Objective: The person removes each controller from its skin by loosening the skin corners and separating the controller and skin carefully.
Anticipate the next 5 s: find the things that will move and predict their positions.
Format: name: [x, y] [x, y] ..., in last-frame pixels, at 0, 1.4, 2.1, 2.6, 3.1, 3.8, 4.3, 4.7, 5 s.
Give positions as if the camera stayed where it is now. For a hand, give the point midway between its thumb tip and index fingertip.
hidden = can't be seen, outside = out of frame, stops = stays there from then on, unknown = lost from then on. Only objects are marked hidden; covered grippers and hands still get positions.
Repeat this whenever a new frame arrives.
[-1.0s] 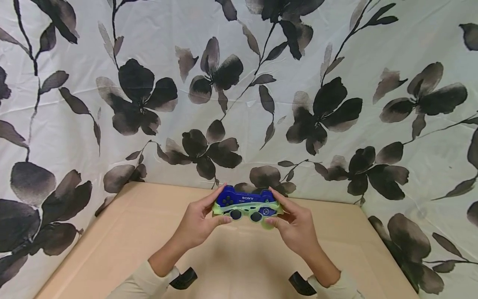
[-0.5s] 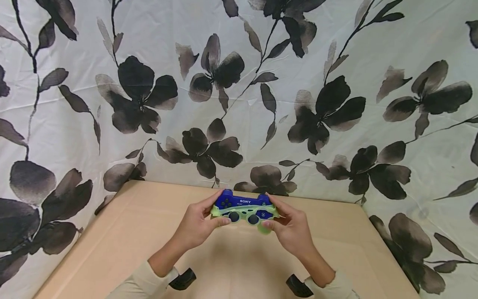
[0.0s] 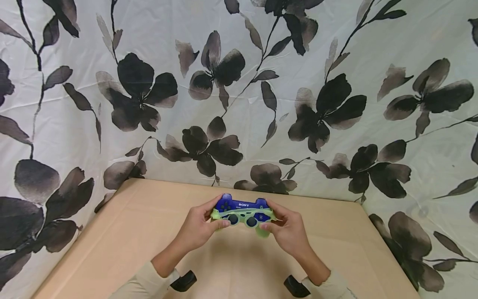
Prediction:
blue game controller: [243, 210] [236, 226] [235, 230] stops
light green silicone controller skin: [242, 217] [236, 232] [234, 236] stops
left hand: [232, 208] [228, 224] [226, 228] [227, 231] stops
right hand: [268, 213] [259, 227] [256, 231] [256, 233] [255, 235] [257, 237] [252, 236] [245, 231] [246, 229]

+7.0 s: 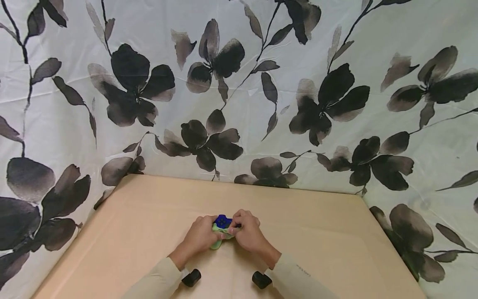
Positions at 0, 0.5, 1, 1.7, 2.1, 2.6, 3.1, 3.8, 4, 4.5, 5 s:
blue game controller: [229, 226] [235, 226] [236, 226] [236, 227] [236, 228] [237, 228] [237, 228] [238, 229] [238, 229] [237, 230] [237, 225]
light green silicone controller skin: [226, 233] [235, 231] [235, 232] [236, 234] [235, 234] [236, 238] [236, 236] [237, 237] [238, 238] [237, 242] [237, 232]
left hand: [227, 227] [227, 229] [227, 235] [226, 239] [226, 238] [226, 240] [225, 242] [226, 242] [226, 243] [225, 246] [224, 234]
right hand: [235, 232] [254, 222] [258, 235] [256, 237] [256, 237] [260, 242] [259, 242] [259, 245] [260, 246] [261, 248] [260, 239]

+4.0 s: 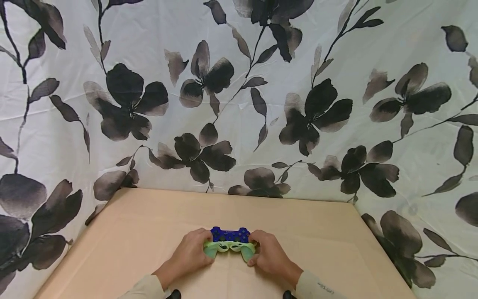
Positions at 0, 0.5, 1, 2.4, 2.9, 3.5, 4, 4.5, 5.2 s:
light green silicone controller skin: [230, 247] [229, 251] [229, 241] [231, 242] [230, 244] [230, 248] [228, 251] [233, 245] [228, 258]
right hand: [253, 255] [254, 257] [252, 248] [253, 249] [253, 250] [256, 251] [255, 253] [251, 248] [248, 246]

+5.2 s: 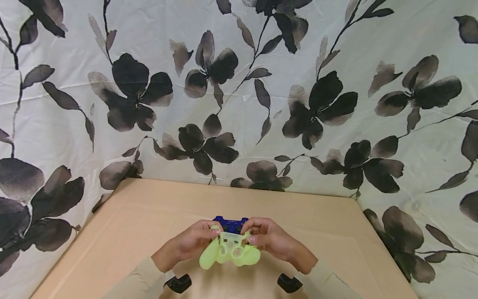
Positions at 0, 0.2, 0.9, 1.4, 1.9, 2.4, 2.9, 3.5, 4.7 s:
light green silicone controller skin: [230, 248] [229, 248] [229, 242] [229, 241] [230, 231] [235, 228] [241, 224] [254, 221] [280, 221]
left hand: [225, 236] [225, 236] [231, 226] [233, 224] [228, 214] [224, 220] [230, 214] [243, 212] [269, 215]
right hand: [250, 237] [249, 236] [251, 239] [252, 232] [250, 224] [255, 223] [261, 217] [273, 216] [297, 214]

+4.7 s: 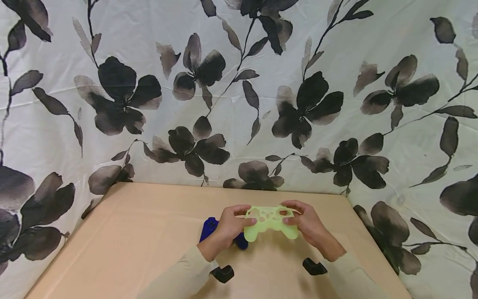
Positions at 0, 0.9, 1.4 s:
light green silicone controller skin: [270, 220] [280, 221] [284, 225]
left hand: [260, 214] [270, 216] [274, 221]
right hand: [288, 213] [298, 214] [300, 218]

